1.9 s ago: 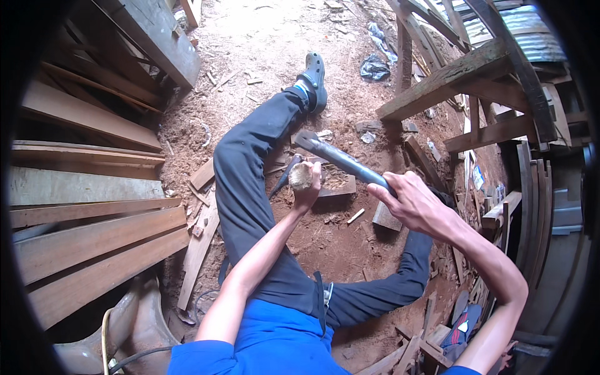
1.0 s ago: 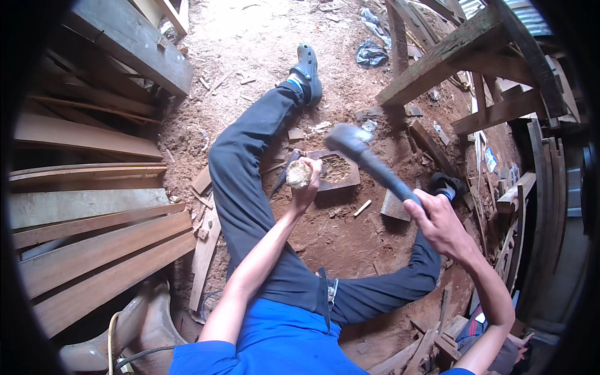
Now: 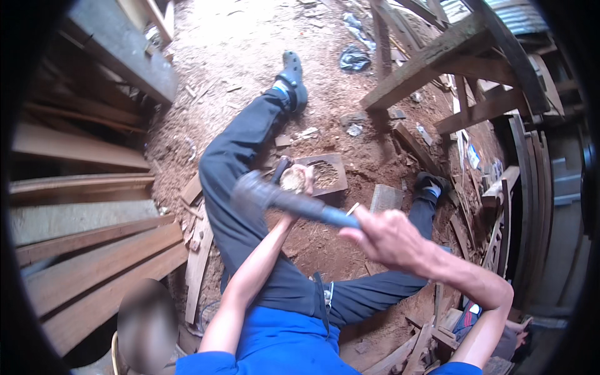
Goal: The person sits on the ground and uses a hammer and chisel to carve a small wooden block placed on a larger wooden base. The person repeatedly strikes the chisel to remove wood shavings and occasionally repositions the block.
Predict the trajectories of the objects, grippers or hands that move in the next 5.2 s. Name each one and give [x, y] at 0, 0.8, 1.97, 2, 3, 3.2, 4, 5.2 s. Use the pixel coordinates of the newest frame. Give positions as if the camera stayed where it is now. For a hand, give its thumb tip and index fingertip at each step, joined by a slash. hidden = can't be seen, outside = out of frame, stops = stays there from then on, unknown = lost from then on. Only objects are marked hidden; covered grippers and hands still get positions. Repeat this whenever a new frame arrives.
claw hammer with blue handle: [305, 206] [361, 202] [385, 204] [397, 199] [359, 207] [361, 206] [388, 187] [394, 190]
large chisel with pale frayed handle end: [292, 182] [288, 184] [325, 162] [331, 163] [309, 138] [325, 153] [328, 142] [349, 147]
left hand: [311, 171]/[308, 175] [308, 171]/[303, 171] [338, 157]/[335, 160] [343, 160]/[339, 162] [336, 137]/[333, 146] [342, 148]/[335, 151] [341, 145]/[335, 140] [361, 154]/[358, 149]
right hand: [346, 234]/[365, 225] [364, 212]/[366, 226] [381, 218]/[370, 230] [393, 218]/[381, 229] [358, 210]/[360, 224] [361, 208]/[360, 224] [384, 209]/[382, 220] [398, 206]/[396, 217]

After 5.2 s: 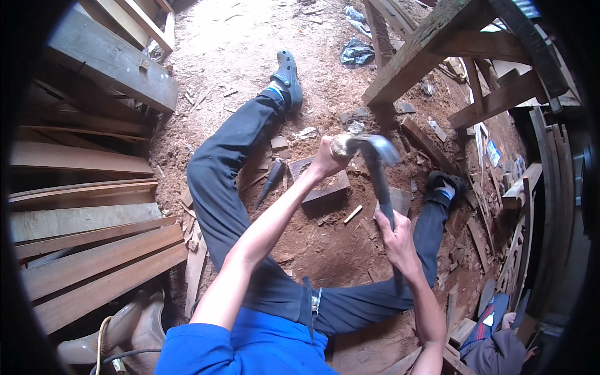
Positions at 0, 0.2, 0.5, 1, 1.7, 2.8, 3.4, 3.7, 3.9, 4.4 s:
claw hammer with blue handle: [382, 194] [393, 200] [366, 210] [394, 198] [371, 197] [365, 206] [377, 187] [376, 197] [356, 206] [353, 208]
large chisel with pale frayed handle end: [341, 146] [344, 147] [308, 143] [306, 148] [327, 144] [299, 132] [332, 142] [336, 142] [324, 140] [311, 154]
left hand: [354, 154]/[351, 148] [350, 150]/[351, 147] [333, 143]/[329, 148] [325, 151]/[324, 156] [339, 153]/[338, 147] [316, 128]/[303, 125] [342, 141]/[340, 135] [350, 153]/[342, 146] [345, 152]/[332, 149] [328, 155]/[323, 153]
right hand: [386, 213]/[385, 224] [385, 220]/[381, 229] [361, 211]/[365, 224] [396, 206]/[385, 220] [373, 215]/[370, 233] [365, 204]/[362, 222] [383, 202]/[385, 221] [373, 205]/[371, 224] [353, 204]/[358, 221] [351, 205]/[351, 223]

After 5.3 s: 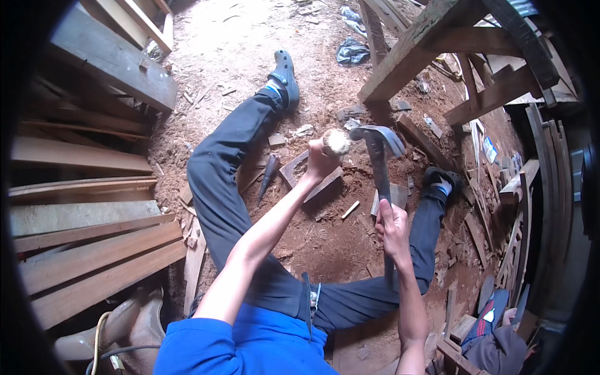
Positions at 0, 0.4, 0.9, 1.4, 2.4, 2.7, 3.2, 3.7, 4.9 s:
claw hammer with blue handle: [382, 186] [351, 203] [373, 197] [356, 197] [344, 197] [389, 176] [363, 186] [353, 190] [391, 170]
large chisel with pale frayed handle end: [336, 143] [291, 128] [290, 163] [327, 153] [275, 161] [292, 161] [315, 151] [269, 149] [336, 135]
left hand: [345, 142]/[340, 138] [314, 135]/[294, 123] [309, 158]/[304, 160] [337, 161]/[335, 160] [295, 156]/[290, 160] [305, 157]/[305, 160] [327, 157]/[323, 148] [298, 141]/[292, 142] [340, 135]/[339, 134]
right hand: [386, 201]/[380, 223] [347, 200]/[354, 219] [376, 201]/[369, 221] [366, 217]/[372, 224] [345, 194]/[346, 213] [393, 187]/[384, 210] [367, 199]/[377, 223] [351, 190]/[356, 209] [392, 184]/[387, 210]

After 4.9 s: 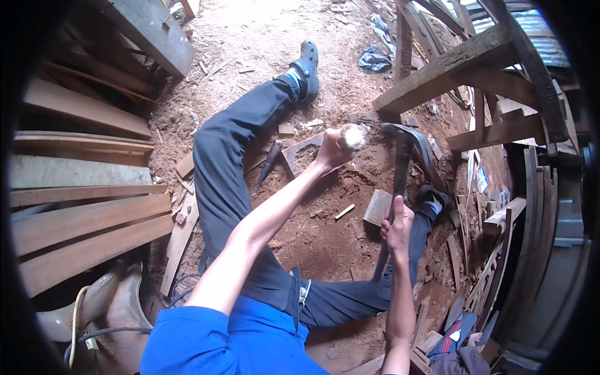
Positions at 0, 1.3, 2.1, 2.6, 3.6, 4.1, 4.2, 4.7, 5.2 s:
claw hammer with blue handle: [400, 183] [487, 230] [345, 182] [391, 170] [345, 179] [355, 174] [381, 165] [368, 168] [340, 180]
large chisel with pale frayed handle end: [352, 138] [339, 134] [297, 119] [301, 124] [299, 116] [300, 120] [308, 124] [322, 127] [277, 110]
left hand: [356, 138]/[356, 138] [351, 140]/[348, 133] [311, 125]/[313, 124] [315, 129]/[313, 127] [319, 128]/[309, 114] [313, 126]/[302, 119] [320, 132]/[303, 119] [328, 134]/[326, 127] [304, 111]/[301, 110]
right hand: [400, 196]/[389, 219] [463, 234]/[437, 228] [345, 178]/[344, 200] [394, 187]/[378, 207] [344, 178]/[345, 198] [357, 174]/[354, 197] [382, 173]/[373, 197] [373, 176]/[375, 202] [339, 180]/[341, 199]

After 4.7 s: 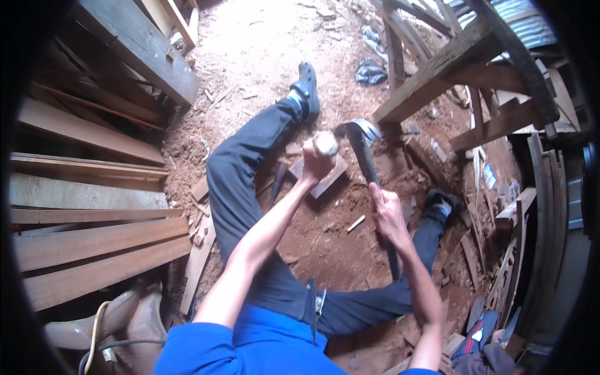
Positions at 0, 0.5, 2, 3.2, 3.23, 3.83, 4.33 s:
claw hammer with blue handle: [370, 178] [348, 194] [396, 173] [356, 235] stops
large chisel with pale frayed handle end: [325, 144] [282, 132] [330, 149] [367, 162] [375, 161] [391, 162] [391, 162]
left hand: [332, 151]/[330, 144] [307, 131]/[304, 130] [339, 150]/[337, 151] [392, 176]/[387, 171] [403, 170]/[397, 163] [392, 182]/[412, 175] [326, 182]/[307, 141]
right hand: [375, 185]/[380, 210] [347, 193]/[351, 212] [401, 172]/[398, 198] [353, 233]/[350, 245] [351, 233]/[347, 244] [352, 233]/[347, 242] [354, 233]/[352, 242]

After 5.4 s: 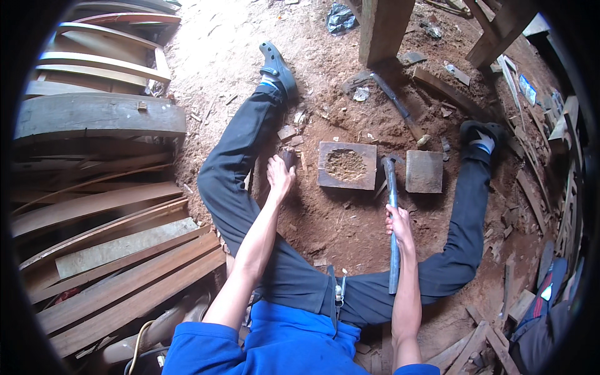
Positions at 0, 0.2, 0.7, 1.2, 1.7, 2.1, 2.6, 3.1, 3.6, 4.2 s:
claw hammer with blue handle: [393, 204] [393, 205] [396, 208] [422, 202] [486, 193] [396, 188] [394, 196] [472, 150] [401, 177] [414, 191]
small chisel with dark brown handle: [287, 159] [288, 140] [316, 159] [327, 152] [335, 154] [342, 156] [310, 135] [326, 139] [318, 132] [337, 144]
left hand: [294, 169]/[277, 157] [293, 151]/[283, 140] [331, 155]/[330, 155] [345, 149]/[340, 153] [352, 153]/[348, 154] [357, 156]/[355, 157] [337, 130]/[335, 133] [342, 140]/[338, 143] [342, 129]/[338, 134] [353, 146]/[348, 150]
right hand: [388, 204]/[390, 214] [387, 205]/[389, 214] [388, 207]/[390, 217] [414, 216]/[417, 231] [438, 259]/[426, 253] [399, 205]/[406, 227] [393, 197]/[399, 217] [441, 202]/[420, 212] [402, 186]/[402, 210] [413, 195]/[412, 217]

